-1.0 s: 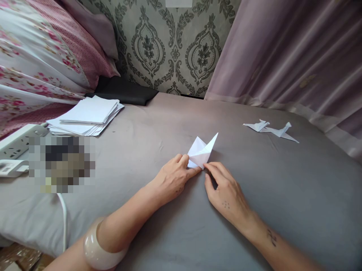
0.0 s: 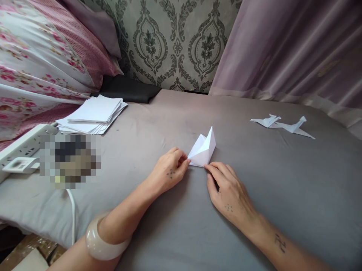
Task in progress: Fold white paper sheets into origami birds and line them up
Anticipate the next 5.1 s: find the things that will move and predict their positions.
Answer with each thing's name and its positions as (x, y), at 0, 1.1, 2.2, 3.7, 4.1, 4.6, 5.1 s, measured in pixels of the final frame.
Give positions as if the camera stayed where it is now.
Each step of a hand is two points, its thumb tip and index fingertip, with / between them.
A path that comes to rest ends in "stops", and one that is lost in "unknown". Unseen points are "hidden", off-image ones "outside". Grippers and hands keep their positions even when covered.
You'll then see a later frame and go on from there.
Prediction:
partly folded white origami paper: (203, 151) (202, 150) (201, 149) (201, 149) (203, 151) (208, 152) (210, 151)
left hand: (188, 160)/(187, 164) (187, 161)/(188, 166) (185, 161)/(187, 165) (180, 152)/(183, 155) (190, 149)/(197, 154) (191, 153)/(197, 157) (184, 155)/(199, 156)
right hand: (212, 176)/(204, 167) (204, 181)/(200, 168) (191, 179)/(194, 167) (179, 182)/(191, 165) (198, 179)/(200, 174) (215, 178)/(209, 175) (216, 176)/(210, 163)

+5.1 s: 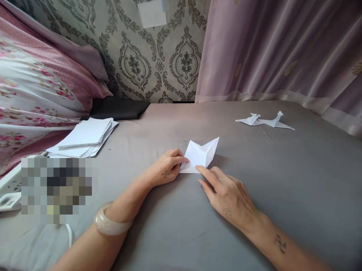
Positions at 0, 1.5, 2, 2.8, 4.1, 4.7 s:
partly folded white origami paper: (199, 157) (191, 161) stops
left hand: (176, 164)/(191, 162) (200, 177)/(203, 178) (202, 178)/(201, 183) (202, 175)/(203, 181) stops
right hand: (207, 180)/(200, 168) (225, 171)/(212, 170) (221, 187)/(210, 185) (223, 179)/(220, 185) (219, 179)/(220, 185) (225, 180)/(223, 184)

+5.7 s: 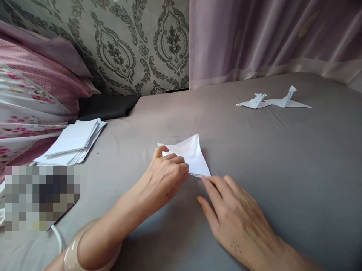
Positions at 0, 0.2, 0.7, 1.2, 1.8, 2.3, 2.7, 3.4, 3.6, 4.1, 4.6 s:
partly folded white origami paper: (188, 157) (188, 157) (188, 155) (189, 155) (188, 155) (188, 154) (187, 155) (188, 156) (188, 157) (207, 160) (203, 154)
left hand: (187, 171)/(182, 180) (187, 168)/(181, 177) (187, 164)/(180, 168) (181, 155)/(184, 151) (177, 152)/(181, 152) (178, 152)/(182, 151) (177, 152)/(182, 152) (180, 158)/(182, 156) (178, 160)/(179, 160) (178, 167)/(188, 169) (167, 174)/(176, 173)
right hand: (203, 195)/(201, 183) (199, 197)/(201, 180) (196, 197)/(199, 176) (193, 196)/(196, 173) (193, 197)/(197, 175) (190, 195)/(194, 173) (189, 194)/(193, 172) (186, 190)/(187, 168) (193, 194)/(195, 177) (211, 176)/(206, 161) (208, 178)/(200, 177)

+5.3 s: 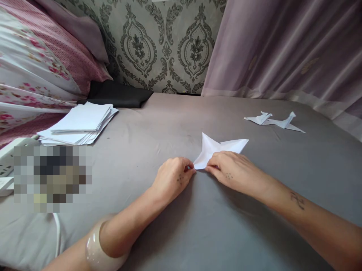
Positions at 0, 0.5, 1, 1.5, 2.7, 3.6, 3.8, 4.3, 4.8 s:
partly folded white origami paper: (217, 152) (213, 153) (212, 153) (211, 153) (215, 154) (216, 156) (218, 157) (220, 159) (221, 160)
left hand: (192, 170)/(194, 172) (191, 166)/(192, 171) (191, 166)/(190, 171) (195, 175)/(197, 182) (207, 180)/(206, 173) (207, 182)/(204, 179) (207, 183)/(204, 179) (207, 184)/(207, 176) (207, 185)/(211, 175)
right hand: (210, 167)/(216, 176) (210, 164)/(217, 172) (209, 165)/(211, 168) (212, 166)/(210, 168) (230, 164)/(220, 164) (217, 168)/(211, 163) (216, 167)/(213, 163) (219, 170)/(214, 167) (203, 163)/(211, 164)

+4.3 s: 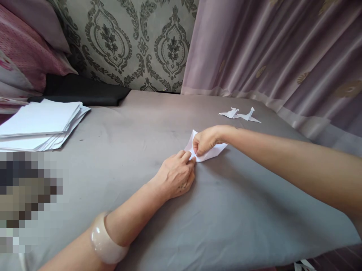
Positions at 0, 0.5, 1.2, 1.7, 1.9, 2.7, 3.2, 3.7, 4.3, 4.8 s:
partly folded white origami paper: (203, 148) (203, 148) (199, 149) (202, 147) (201, 146) (196, 147) stops
left hand: (193, 171)/(193, 164) (194, 171)/(197, 163) (193, 172)/(200, 162) (194, 171)/(201, 161) (195, 171)/(201, 163) (183, 161)/(185, 150) (186, 154)/(181, 147) (184, 155)/(181, 146) (181, 156)/(179, 146) (175, 151)/(173, 143)
right hand: (203, 157)/(199, 156) (189, 152)/(196, 153) (197, 150)/(185, 149) (216, 165)/(208, 160) (210, 165)/(203, 159) (207, 168)/(198, 163) (205, 169)/(197, 163) (201, 174)/(195, 162) (183, 175)/(190, 165) (171, 179)/(184, 160)

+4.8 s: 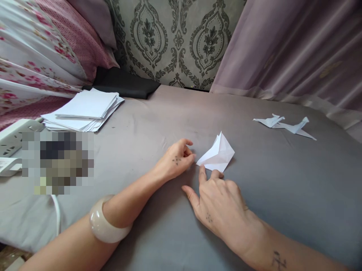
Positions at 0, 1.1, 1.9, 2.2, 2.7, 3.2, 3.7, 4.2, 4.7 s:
partly folded white origami paper: (218, 154) (220, 157) (232, 160) (234, 161) (231, 161) (237, 173) (253, 161) (254, 165) (245, 154)
left hand: (195, 156)/(194, 146) (193, 151)/(192, 148) (204, 169)/(213, 162) (207, 171)/(212, 171) (212, 172)/(216, 174) (225, 187)/(226, 184) (234, 184)/(245, 179) (230, 174)/(233, 171) (213, 155)/(213, 153)
right hand: (186, 186)/(203, 168) (223, 190)/(222, 185) (254, 187)/(242, 171) (249, 184)/(242, 183) (250, 187)/(238, 186) (250, 196)/(241, 186) (244, 192)/(244, 171) (244, 180)/(243, 164) (300, 180)/(317, 171)

